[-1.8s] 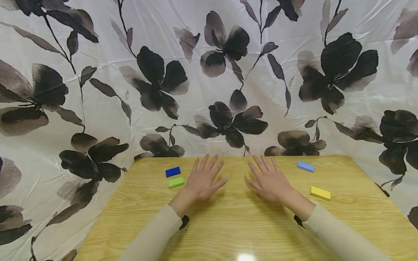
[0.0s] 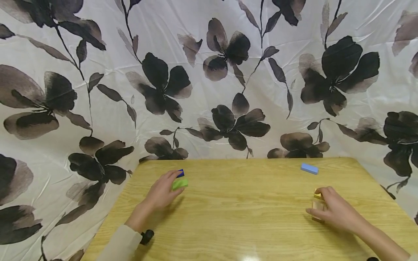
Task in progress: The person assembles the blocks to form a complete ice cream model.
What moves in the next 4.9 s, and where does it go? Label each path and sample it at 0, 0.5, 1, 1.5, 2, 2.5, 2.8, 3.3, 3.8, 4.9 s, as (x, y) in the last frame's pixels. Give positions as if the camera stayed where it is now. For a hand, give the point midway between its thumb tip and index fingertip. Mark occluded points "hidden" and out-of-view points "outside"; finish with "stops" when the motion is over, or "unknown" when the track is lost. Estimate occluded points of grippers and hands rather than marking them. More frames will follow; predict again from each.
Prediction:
green block: (181, 184) (181, 184) (181, 184) (180, 184) (180, 184) (178, 185) (181, 183) (186, 182) (194, 181) (209, 178)
plain wooden block: (318, 207) (317, 209) (315, 208) (315, 208) (313, 208) (309, 205) (303, 201) (290, 195) (280, 190) (268, 188)
left hand: (178, 178) (172, 179) (169, 181) (170, 184) (172, 186) (171, 186) (172, 185) (178, 183) (185, 183) (200, 180)
right hand: (302, 200) (305, 206) (307, 204) (305, 205) (306, 208) (303, 205) (298, 202) (286, 196) (277, 191) (266, 189)

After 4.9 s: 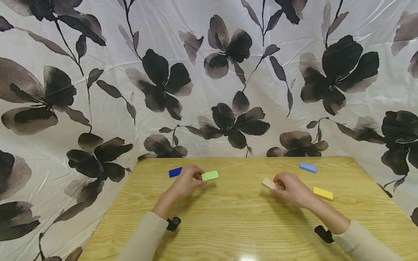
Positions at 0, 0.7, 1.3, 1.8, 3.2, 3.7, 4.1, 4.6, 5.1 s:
green block: (210, 175) (218, 176) (227, 178) (232, 179) (241, 186) stops
plain wooden block: (270, 184) (261, 185) (254, 188) (251, 189) (246, 197) (245, 197) (245, 198) (248, 199) (244, 199)
left hand: (200, 178) (208, 179) (216, 180) (221, 181) (230, 186) stops
right hand: (265, 187) (257, 187) (251, 189) (247, 190) (244, 199) (243, 200) (241, 202) (243, 202) (244, 205)

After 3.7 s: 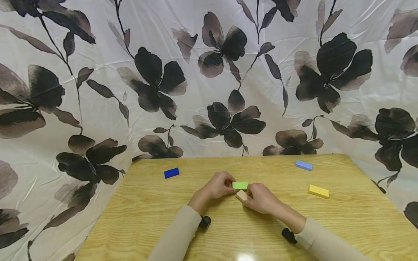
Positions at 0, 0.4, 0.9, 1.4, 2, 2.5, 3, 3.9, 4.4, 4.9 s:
left hand: (230, 186) (229, 187) (229, 187) (228, 188) (228, 187) (229, 186) (231, 187) (230, 187) (226, 184) (216, 185)
right hand: (240, 199) (238, 201) (240, 201) (241, 204) (240, 205) (240, 205) (239, 204) (239, 203) (238, 201) (250, 198)

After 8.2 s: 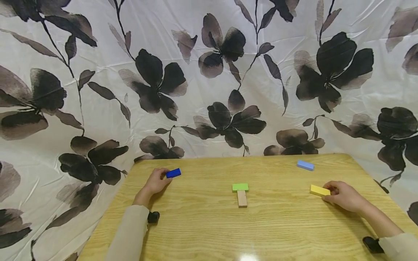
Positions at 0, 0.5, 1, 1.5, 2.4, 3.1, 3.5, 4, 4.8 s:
dark blue block: (173, 173) (170, 173) (171, 171) (175, 171) (189, 172) (205, 172) (213, 171) (220, 171) (230, 170)
yellow block: (320, 191) (321, 191) (314, 186) (300, 180) (275, 176) (261, 176) (255, 176) (251, 176) (247, 176)
left hand: (165, 174) (163, 175) (163, 173) (166, 173) (181, 174) (195, 174) (203, 173) (210, 173) (219, 172)
right hand: (314, 192) (315, 193) (308, 189) (296, 184) (270, 179) (257, 178) (252, 178) (247, 177) (243, 176)

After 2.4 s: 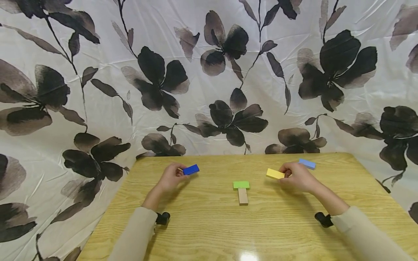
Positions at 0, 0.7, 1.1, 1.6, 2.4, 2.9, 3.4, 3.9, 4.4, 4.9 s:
dark blue block: (191, 170) (206, 170) (214, 169) (221, 169) (231, 168) (233, 169) (233, 171) stops
yellow block: (276, 174) (262, 174) (256, 174) (252, 174) (248, 174) (246, 175) (246, 176) (244, 178) stops
left hand: (183, 172) (197, 171) (204, 171) (211, 171) (221, 170) (223, 170) (224, 172) stops
right hand: (271, 177) (259, 177) (253, 176) (248, 176) (244, 174) stops

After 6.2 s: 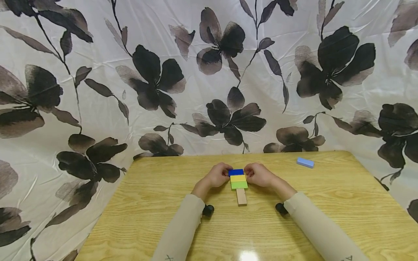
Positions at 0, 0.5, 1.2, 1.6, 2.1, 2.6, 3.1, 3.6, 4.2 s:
left hand: (225, 173) (225, 173) (225, 173) (225, 173) (225, 171) (222, 175) (221, 180) (227, 183) (231, 184)
right hand: (239, 174) (238, 173) (238, 173) (238, 173) (239, 172) (245, 176) (260, 177) (276, 169) (299, 162)

